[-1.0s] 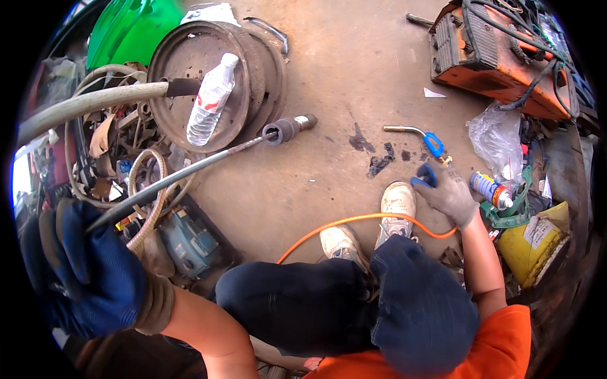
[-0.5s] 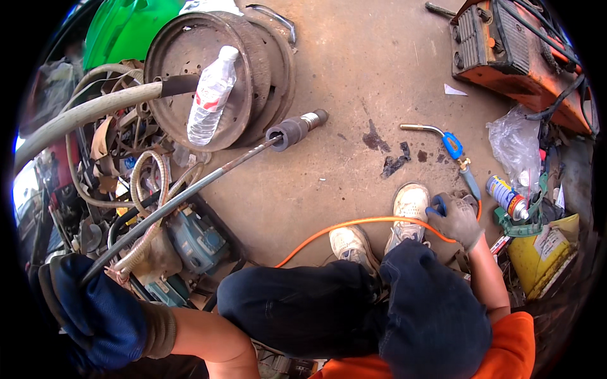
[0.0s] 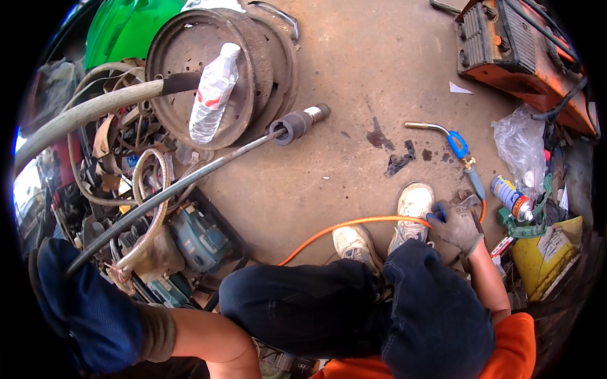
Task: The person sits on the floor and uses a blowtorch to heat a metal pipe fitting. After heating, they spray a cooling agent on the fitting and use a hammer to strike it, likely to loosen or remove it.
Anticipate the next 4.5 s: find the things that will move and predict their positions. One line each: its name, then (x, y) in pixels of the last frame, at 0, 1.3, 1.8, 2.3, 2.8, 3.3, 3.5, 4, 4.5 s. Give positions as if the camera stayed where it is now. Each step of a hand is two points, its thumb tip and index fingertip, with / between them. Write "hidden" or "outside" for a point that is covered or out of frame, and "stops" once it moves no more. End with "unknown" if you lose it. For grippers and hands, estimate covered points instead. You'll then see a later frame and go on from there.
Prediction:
long flexible metal shaft with cylindrical end fitting: (194, 177) hidden hidden (192, 177) (190, 198) (172, 221) (167, 219) (160, 218) (153, 223)
right hand: (431, 219)/(439, 212) (420, 220)/(429, 211) (417, 217)/(428, 206) (330, 141)/(338, 120) (331, 130)/(332, 113) (442, 193)/(446, 181) (458, 214)/(460, 212) (457, 229)/(455, 231) (452, 245)/(456, 244)

